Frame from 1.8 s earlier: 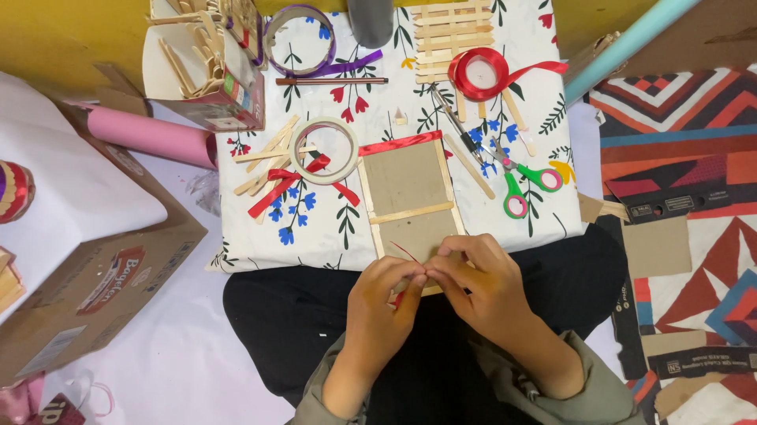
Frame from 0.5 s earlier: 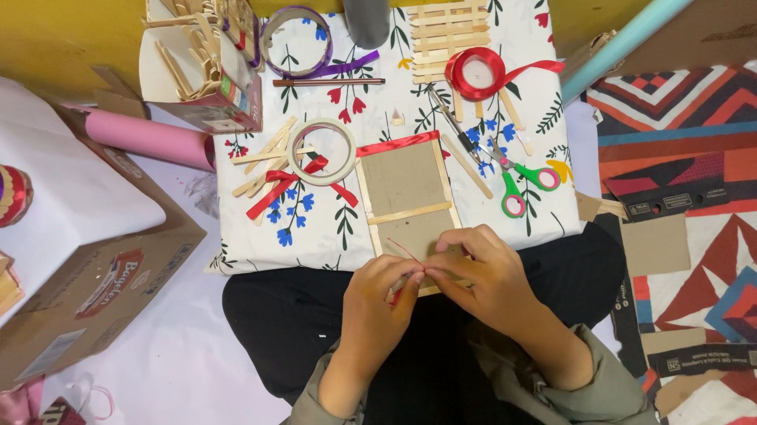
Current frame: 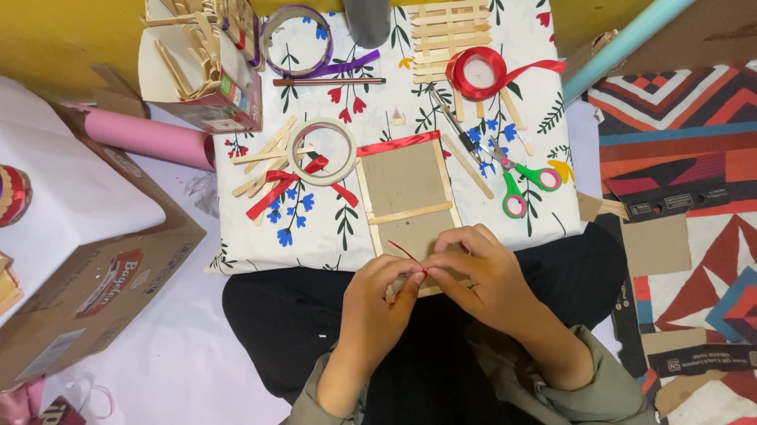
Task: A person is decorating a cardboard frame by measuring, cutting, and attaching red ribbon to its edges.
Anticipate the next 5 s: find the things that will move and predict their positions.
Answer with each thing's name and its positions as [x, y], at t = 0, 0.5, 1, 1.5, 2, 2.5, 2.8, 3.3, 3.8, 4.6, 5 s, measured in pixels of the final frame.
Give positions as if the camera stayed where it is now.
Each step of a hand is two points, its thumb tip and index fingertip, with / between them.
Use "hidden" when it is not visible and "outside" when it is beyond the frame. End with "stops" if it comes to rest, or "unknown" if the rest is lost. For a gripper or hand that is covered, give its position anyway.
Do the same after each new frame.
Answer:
red ribbon strip: [421, 269] [421, 269] [422, 270] [422, 271] [420, 268] [421, 268] [423, 270] [420, 267] [422, 269] [416, 265] [405, 262]
left hand: [422, 279]/[422, 275] [423, 281]/[424, 276] [424, 281]/[424, 277] [422, 282]/[423, 278] [422, 280]/[421, 273] [423, 279]/[422, 275] [423, 281]/[423, 276] [426, 279]/[422, 277] [426, 282]/[422, 278] [409, 279]/[412, 278] [401, 266]/[402, 259]
right hand: [431, 273]/[426, 269] [433, 275]/[425, 274] [434, 274]/[427, 275] [433, 275]/[430, 276] [426, 272]/[431, 267] [430, 275]/[427, 269] [431, 272]/[427, 271] [431, 275]/[428, 270] [431, 280]/[429, 274] [513, 164]/[520, 168] [473, 238]/[478, 233]

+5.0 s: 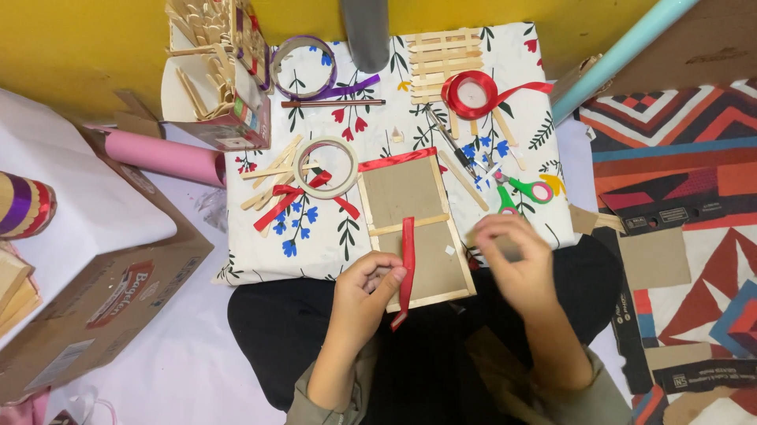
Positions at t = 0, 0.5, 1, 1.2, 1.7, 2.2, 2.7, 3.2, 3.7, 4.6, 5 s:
red ribbon strip: [407, 269] [444, 261] [457, 268] [436, 284] [439, 317] [447, 335] [450, 315] [444, 299] [437, 281] stops
left hand: [403, 273]/[404, 266] [424, 302]/[424, 275] [418, 295]/[420, 292] [416, 300]/[412, 299] [431, 327]/[424, 312] [443, 332]/[444, 328] [443, 317]/[443, 310] [441, 306]/[443, 298] [438, 300]/[438, 287] stops
right hand: [473, 246]/[477, 242] [458, 244]/[454, 243] [490, 253]/[485, 251] [515, 283]/[521, 280] [451, 321]/[460, 315] [451, 326]/[457, 324] [449, 320]/[455, 302] [450, 294]/[459, 284] [445, 290]/[444, 282] [444, 282]/[440, 277] [442, 284]/[438, 278]

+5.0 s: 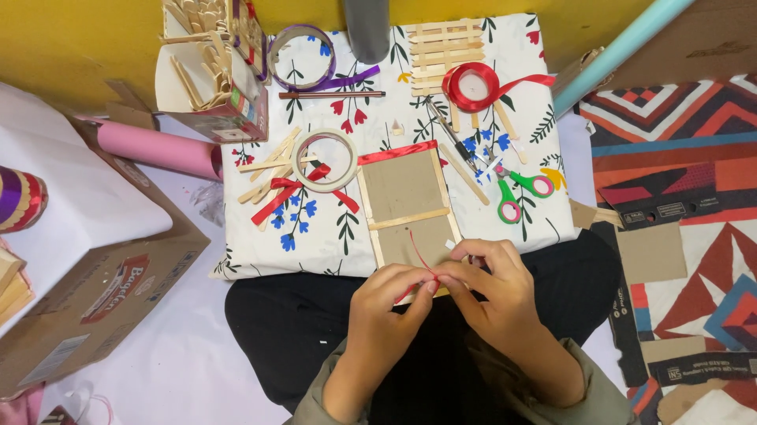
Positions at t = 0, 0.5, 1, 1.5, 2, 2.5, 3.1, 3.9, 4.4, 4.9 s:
red ribbon strip: [434, 277] [431, 275] [427, 273] [427, 273] [429, 271] [429, 271] [433, 266] [432, 259] [428, 264] [411, 269]
left hand: [434, 289]/[434, 279] [432, 287]/[431, 277] [430, 287]/[428, 280] [429, 286]/[427, 279] [431, 282]/[430, 278] [431, 284]/[430, 278] [429, 278]/[429, 275] [431, 278]/[429, 273] [419, 276]/[422, 270] [402, 283]/[405, 275]
right hand: [440, 278]/[436, 271] [438, 277]/[435, 269] [436, 281]/[433, 270] [436, 281]/[432, 273] [436, 282]/[434, 273] [438, 279]/[431, 272] [441, 278]/[439, 272] [441, 268]/[439, 269] [460, 252]/[458, 251] [530, 181]/[548, 145]

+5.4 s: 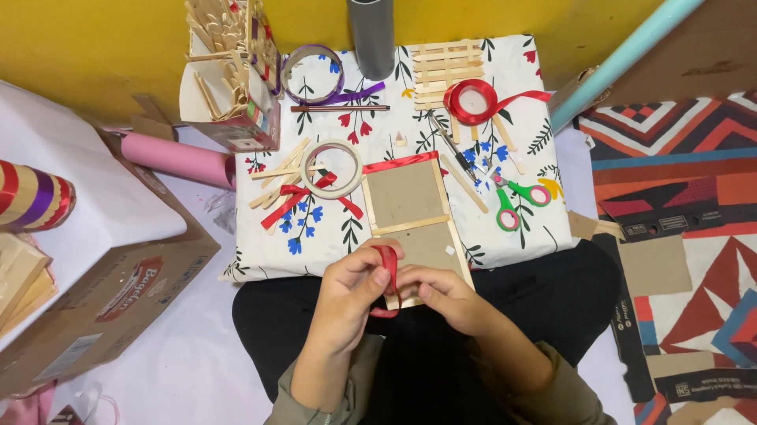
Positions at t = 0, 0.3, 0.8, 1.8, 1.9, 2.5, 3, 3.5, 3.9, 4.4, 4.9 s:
red ribbon strip: [390, 274] [403, 274] [408, 256] [466, 281] [469, 284] [483, 290] [466, 263] [458, 220] [460, 230] stops
left hand: [387, 271]/[391, 272] [396, 257]/[404, 265] [388, 246]/[391, 231] [395, 260]/[405, 262] [405, 267]/[417, 269] [430, 261]/[444, 272] [425, 234]/[426, 236] [427, 166]/[422, 171] [429, 155]/[426, 162] [429, 145]/[424, 156] [425, 161]/[431, 157]
right hand: [420, 285]/[395, 284] [414, 284]/[401, 293] [440, 286]/[436, 281] [489, 289]/[480, 289] [493, 293]/[487, 294] [508, 300]/[499, 301] [512, 300]/[496, 290] [487, 285]/[482, 285] [481, 284]/[478, 261] [476, 286]/[483, 276] [480, 285]/[488, 275]

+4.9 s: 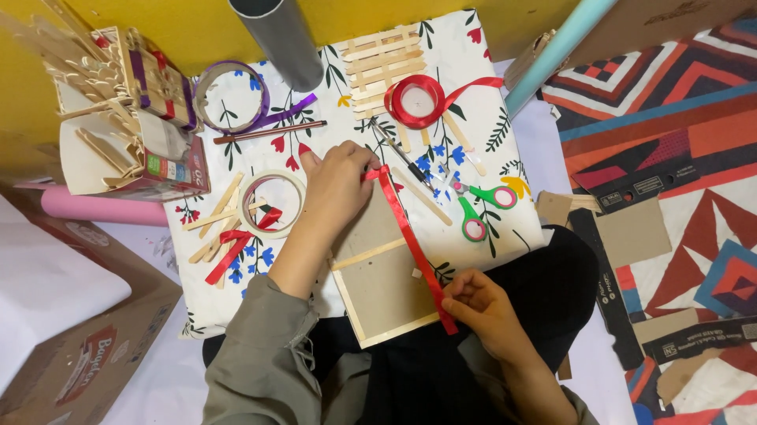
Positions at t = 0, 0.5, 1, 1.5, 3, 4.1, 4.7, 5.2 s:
red ribbon strip: [415, 250] [416, 251] [415, 252] [412, 250] [410, 130] [440, 192] [456, 317] [461, 296]
left hand: [370, 177]/[375, 173] [380, 183]/[379, 172] [366, 182]/[380, 177] [365, 191]/[381, 179] [379, 202]/[376, 181] [371, 200]/[395, 212] [411, 240]/[410, 226] [395, 269]/[402, 260]
right hand: [447, 306]/[454, 294] [449, 306]/[458, 295] [448, 304]/[458, 294] [447, 301]/[457, 291] [443, 104]/[467, 73] [485, 205]/[504, 155] [509, 403]/[532, 375] [502, 355]/[525, 334]

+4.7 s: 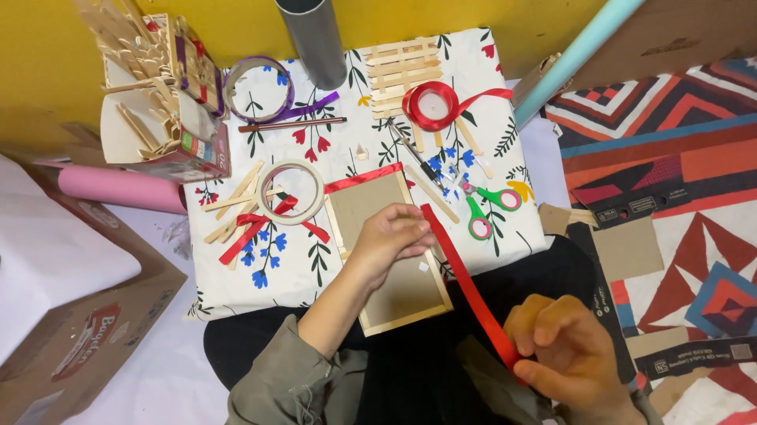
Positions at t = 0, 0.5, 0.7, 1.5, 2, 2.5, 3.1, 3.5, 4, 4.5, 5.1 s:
red ribbon strip: [470, 290] [474, 273] [495, 277] [485, 222] [504, 300] [428, 314] [435, 305] [444, 309] [442, 314] [435, 316] [454, 286]
left hand: [424, 226]/[422, 215] [408, 253]/[413, 247] [416, 250]/[423, 262] [434, 271]/[446, 282] [407, 298]/[407, 287] [416, 299]/[420, 277] [419, 321]/[428, 259] [440, 322]/[438, 297] [434, 324]/[435, 308] [421, 311]/[423, 307] [424, 211]/[425, 170]
right hand: [519, 370]/[543, 339] [511, 330]/[534, 306] [525, 315]/[552, 287] [540, 258]/[560, 228] [561, 291]/[544, 263] [459, 327]/[463, 297] [442, 324]/[448, 325] [450, 324]/[441, 301] [450, 334]/[436, 312] [449, 333]/[434, 314] [460, 303]/[460, 273]

